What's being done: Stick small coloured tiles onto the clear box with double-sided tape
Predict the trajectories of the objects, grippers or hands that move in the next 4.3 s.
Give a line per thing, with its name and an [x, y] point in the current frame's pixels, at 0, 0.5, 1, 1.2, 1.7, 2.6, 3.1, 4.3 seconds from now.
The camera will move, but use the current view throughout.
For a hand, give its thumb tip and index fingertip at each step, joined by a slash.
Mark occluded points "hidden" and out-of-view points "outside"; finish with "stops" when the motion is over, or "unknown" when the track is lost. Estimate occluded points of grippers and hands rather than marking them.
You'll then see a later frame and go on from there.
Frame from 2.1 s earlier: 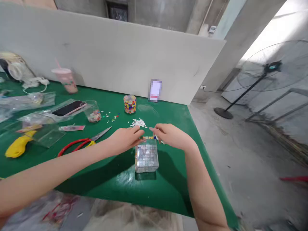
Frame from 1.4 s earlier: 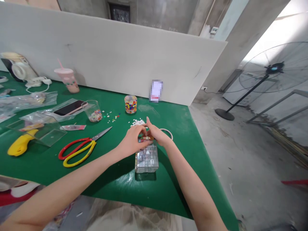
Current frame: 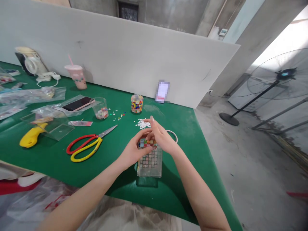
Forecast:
left hand: [154, 147]/[154, 131] [155, 149]/[154, 131] [154, 146]/[154, 133] [154, 147]/[154, 134] [151, 143]/[152, 133] [147, 137]/[148, 134] [148, 136]/[149, 136] [147, 124]/[144, 121]
right hand: [150, 118]/[141, 123] [149, 120]/[141, 124] [151, 119]/[142, 123] [152, 117]/[142, 123] [150, 118]/[141, 124] [160, 125]/[161, 124] [168, 132]/[171, 129] [160, 135]/[163, 133]

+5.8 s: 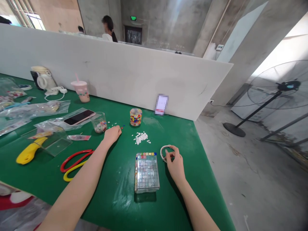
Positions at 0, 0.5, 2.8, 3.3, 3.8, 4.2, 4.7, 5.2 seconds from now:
white double-sided tape roll: [167, 153] [167, 153] [169, 153] [169, 153] [169, 147] [165, 147] [167, 145] [162, 151]
left hand: [123, 131]/[120, 129] [140, 129]/[140, 136] unknown
right hand: [167, 152]/[167, 148] [166, 151]/[167, 148] [162, 157]/[165, 158] [162, 156]/[164, 159] [167, 154]/[165, 156] [173, 156]/[167, 151] [167, 158]/[165, 150] [164, 160]/[159, 152]

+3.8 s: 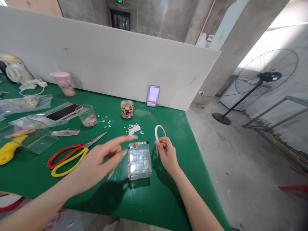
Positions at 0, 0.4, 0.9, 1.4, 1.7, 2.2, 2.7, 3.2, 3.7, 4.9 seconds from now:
white double-sided tape roll: [160, 135] [156, 135] [158, 133] [153, 139] [154, 140] [151, 139] [151, 141] [154, 140] [155, 139] [164, 137]
small green tile: hidden hidden hidden [146, 134] [147, 136] hidden hidden hidden hidden [115, 91]
left hand: [128, 147]/[135, 135] [151, 141]/[162, 128] [145, 137]/[149, 130] [146, 131]/[150, 133] [150, 136]/[149, 135] [147, 131]/[147, 135] [149, 135]/[152, 139] [150, 140]/[151, 141] [150, 136]/[151, 141] [123, 96]/[120, 93]
right hand: [158, 142]/[157, 144] [163, 143]/[158, 139] [158, 146]/[156, 138] [155, 147]/[150, 141] [156, 146]/[151, 141] [155, 146]/[149, 142] [155, 146]/[149, 142] [153, 147]/[148, 143] [154, 148]/[148, 142] [162, 148]/[158, 139]

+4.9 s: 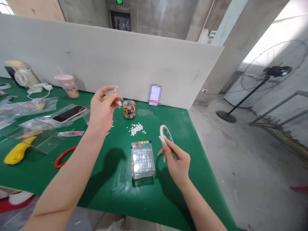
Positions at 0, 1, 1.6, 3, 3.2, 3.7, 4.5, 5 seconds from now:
white double-sided tape roll: [166, 136] [143, 122] hidden hidden hidden hidden [151, 132] [151, 132]
small green tile: [117, 92] hidden [159, 125] [153, 130] [154, 130] [154, 138] [154, 150] hidden
left hand: [125, 96]/[122, 94] [149, 111]/[141, 101] [152, 134]/[147, 150] [146, 138]/[138, 151] [147, 138]/[139, 151] [156, 128]/[157, 143] [152, 148]/[140, 156] [148, 154]/[141, 157]
right hand: [165, 147]/[161, 138] [143, 124]/[136, 109] [161, 125]/[148, 117] [155, 136]/[144, 122] [156, 128]/[141, 122] [160, 127]/[149, 120] [157, 140]/[155, 162] [147, 142]/[152, 162]

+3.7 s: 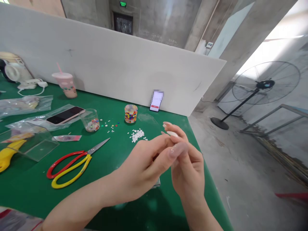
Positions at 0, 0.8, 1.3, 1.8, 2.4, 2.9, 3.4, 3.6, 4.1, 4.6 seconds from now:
small green tile: [174, 157] [172, 169] hidden hidden [184, 166] [182, 166] [183, 166] [184, 168] [186, 167] [189, 165]
left hand: [178, 147]/[176, 162] [168, 166]/[155, 175] [165, 173]/[154, 175] [160, 180]/[152, 184] [163, 168]/[154, 185] [169, 167]/[164, 183] [167, 166]/[166, 182] [169, 172]/[164, 181] [171, 179]/[165, 180] [187, 173]/[170, 184]
right hand: [180, 145]/[171, 139] [177, 159]/[173, 183] [167, 161]/[172, 185] [159, 171]/[166, 196] [185, 157]/[180, 184] [185, 161]/[182, 186] [187, 155]/[183, 186] [188, 157]/[182, 189] [192, 157]/[181, 190] [196, 156]/[182, 181]

